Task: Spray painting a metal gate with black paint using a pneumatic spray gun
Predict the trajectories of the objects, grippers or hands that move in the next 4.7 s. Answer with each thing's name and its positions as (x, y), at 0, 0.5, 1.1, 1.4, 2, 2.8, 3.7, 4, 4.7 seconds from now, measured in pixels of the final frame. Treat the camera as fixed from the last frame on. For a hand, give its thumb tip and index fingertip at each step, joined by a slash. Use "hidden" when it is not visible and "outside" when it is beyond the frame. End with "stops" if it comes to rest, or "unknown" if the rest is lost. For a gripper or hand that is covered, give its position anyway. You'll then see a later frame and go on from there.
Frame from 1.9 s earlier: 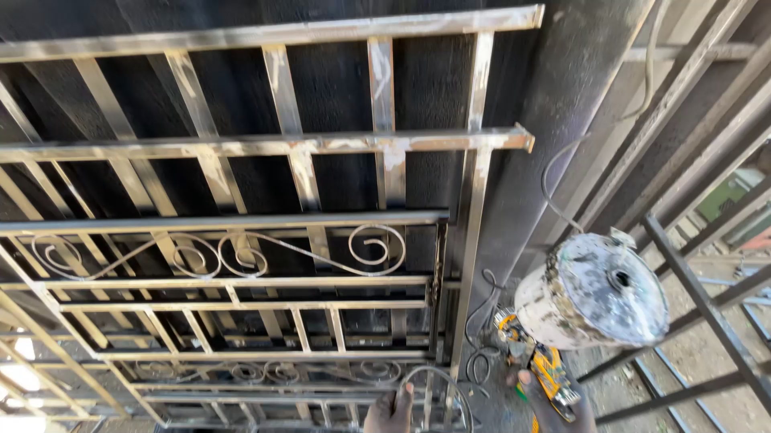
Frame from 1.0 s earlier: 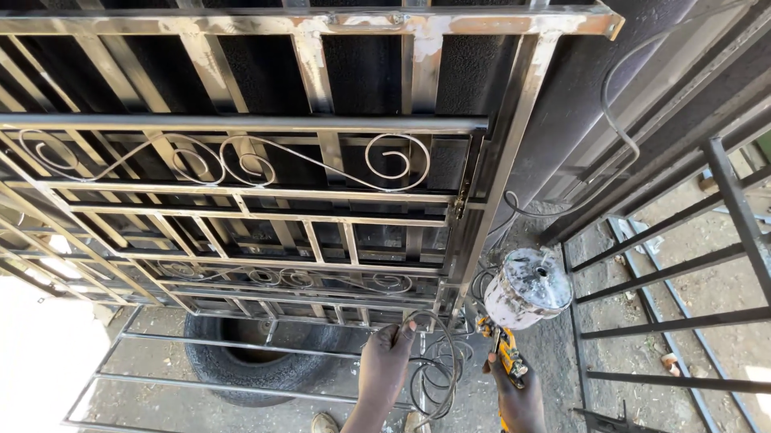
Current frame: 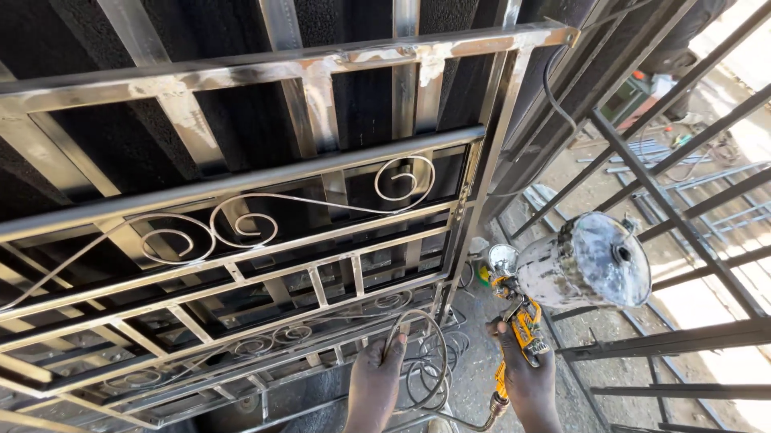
orange spray gun with paint cup: (542, 292) (531, 303) (516, 291) (550, 291) (460, 292) (238, 351) (41, 394) (130, 369) (305, 338)
black air hose: (438, 332) (413, 337) (400, 347) (411, 345) (340, 353) (123, 420) outside outside (163, 405)
left hand: (403, 337)/(384, 369) (381, 342)/(362, 376) (366, 353)/(352, 393) (366, 359)/(350, 399) (270, 365)/(285, 409) (51, 428)/outside outside outside (92, 402)/outside
right hand: (501, 328)/(492, 329) (494, 341)/(486, 338) (488, 336)/(483, 334) (517, 325)/(510, 326) (430, 338)/(427, 340) (209, 410)/(210, 412) outside outside (274, 391)/(273, 392)

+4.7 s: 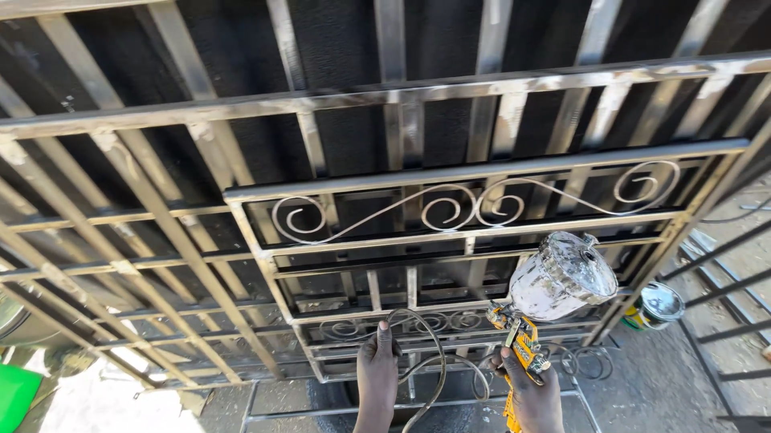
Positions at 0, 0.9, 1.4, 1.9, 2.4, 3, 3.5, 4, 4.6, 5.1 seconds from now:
orange spray gun with paint cup: (536, 310) (749, 317) (705, 316) (695, 331) (657, 342) (719, 347) (630, 337) (526, 342) (430, 336) (373, 334)
black air hose: (434, 336) (550, 325) (564, 332) (548, 343) (555, 354) (556, 360) (515, 366) (430, 377) (356, 383) (322, 393)
left hand: (383, 321)/(386, 359) (479, 312)/(494, 348) (500, 316)/(511, 351) (483, 334)/(494, 366) (493, 337)/(502, 370) (486, 347)/(494, 381) (450, 354)/(451, 390) (373, 365)/(372, 402) (306, 381)/(302, 419) (273, 395)/outside
right hand: (506, 350)/(499, 352) (707, 342)/(695, 344) (678, 355)/(667, 355) (659, 360)/(656, 363) (639, 378)/(628, 384) (681, 367)/(672, 370) (601, 366)/(597, 367) (505, 377)/(502, 380) (416, 373)/(413, 385) (363, 374)/(363, 391)

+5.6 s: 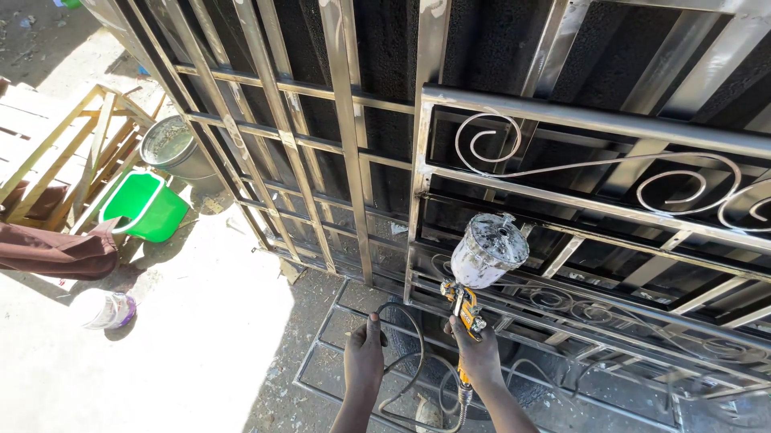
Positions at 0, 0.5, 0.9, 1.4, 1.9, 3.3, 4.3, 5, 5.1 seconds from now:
orange spray gun with paint cup: (473, 284) (539, 310) (637, 348) outside outside outside outside outside outside
black air hose: (418, 330) (462, 345) (553, 376) outside outside outside outside outside outside
left hand: (373, 312)/(383, 346) (420, 320)/(414, 357) (508, 343)/(503, 380) (642, 395)/(633, 432) (717, 416)/outside (688, 396)/outside (688, 407)/outside (660, 398)/outside (666, 399)/outside
right hand: (453, 319)/(448, 333) (510, 340)/(501, 353) (595, 372)/(588, 376) (721, 421)/(710, 422) outside outside outside outside outside

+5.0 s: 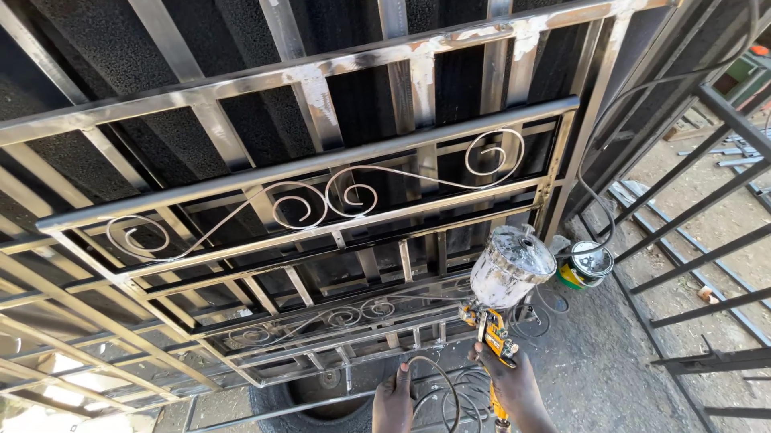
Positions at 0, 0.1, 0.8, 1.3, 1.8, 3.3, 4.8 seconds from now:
orange spray gun with paint cup: (498, 303) (492, 301) (470, 314) (491, 299) (466, 305) (380, 332) (358, 343)
black air hose: (447, 378) (446, 377) (435, 377) (440, 372) (422, 378) (300, 383) (288, 387)
left hand: (403, 359)/(409, 398) (402, 358)/(411, 398) (393, 362)/(399, 400) (397, 355)/(402, 394) (381, 361)/(390, 399) (269, 361)/(257, 395) (258, 369)/(245, 402)
right hand: (479, 345)/(475, 354) (471, 341)/(464, 355) (459, 355)/(458, 360) (466, 337)/(458, 341) (450, 350)/(448, 351) (348, 373)/(348, 371) (328, 383)/(325, 386)

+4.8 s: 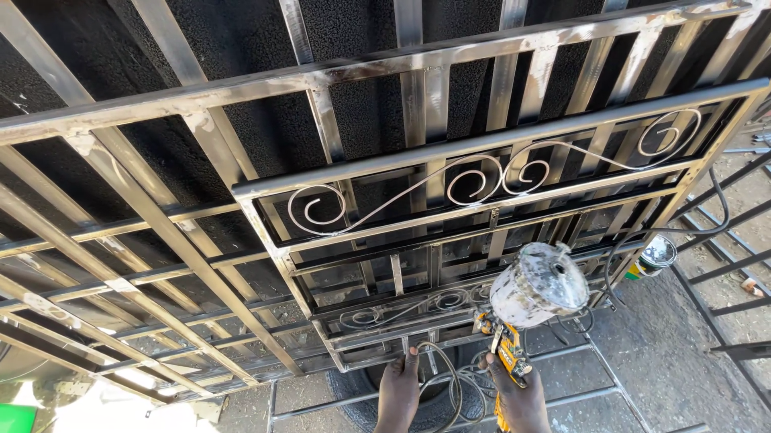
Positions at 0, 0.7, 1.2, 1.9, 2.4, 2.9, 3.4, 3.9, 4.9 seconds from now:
orange spray gun with paint cup: (517, 320) (476, 316) (477, 330) (478, 332) (489, 325) (518, 296) (655, 276) (525, 283) (369, 333)
black air hose: (451, 363) (440, 367) (439, 371) (439, 375) (438, 369) (433, 369) (475, 361) (435, 366) (326, 379)
left hand: (414, 346)/(407, 378) (403, 348)/(402, 381) (404, 354)/(407, 381) (400, 354)/(401, 390) (402, 349)/(402, 387) (385, 358)/(395, 394) (412, 361)/(419, 395) (387, 360)/(395, 396) (282, 372)/(290, 404)
right hand: (489, 359)/(484, 362) (455, 356)/(451, 356) (462, 375)/(468, 369) (466, 372)/(464, 378) (466, 367)/(464, 356) (494, 347)/(492, 339) (602, 321)/(604, 313) (501, 334)/(494, 334) (336, 382)/(339, 381)

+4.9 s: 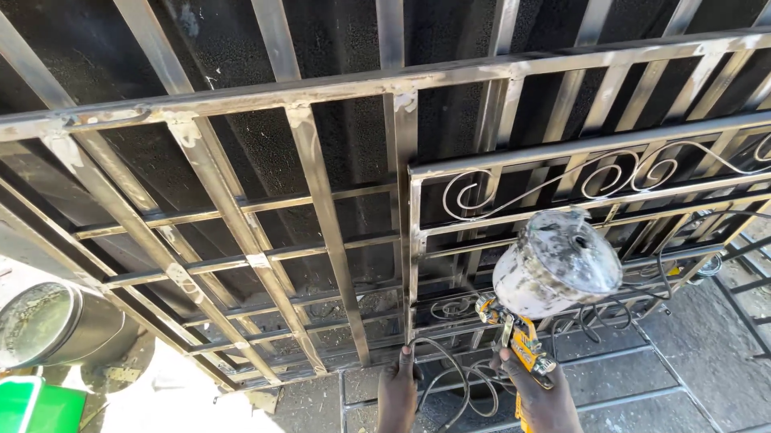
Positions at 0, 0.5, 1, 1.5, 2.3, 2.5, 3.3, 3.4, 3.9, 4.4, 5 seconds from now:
orange spray gun with paint cup: (532, 308) (525, 302) (520, 303) (524, 264) (491, 295) (482, 309) (466, 331) (467, 331) (495, 307) (531, 282) (555, 270)
black air hose: (454, 358) (439, 354) (437, 354) (432, 352) (435, 358) (434, 363) (430, 377) (430, 377) (442, 367) (451, 353) (455, 353)
left hand: (408, 351)/(419, 381) (394, 347)/(406, 378) (392, 347)/(405, 378) (385, 346)/(399, 381) (390, 352)/(398, 387) (392, 357)/(400, 390) (394, 364)/(405, 399) (397, 364)/(407, 398) (408, 354)/(410, 390) (413, 342)/(424, 382) (408, 343)/(420, 382)
right hand: (504, 353)/(500, 354) (499, 347)/(497, 353) (495, 347)/(494, 344) (490, 311)/(486, 322) (470, 331)/(461, 346) (463, 342)/(456, 357) (452, 367)/(448, 386) (453, 366)/(448, 386) (472, 341)/(463, 351) (494, 318)/(485, 323) (511, 301)/(499, 306)

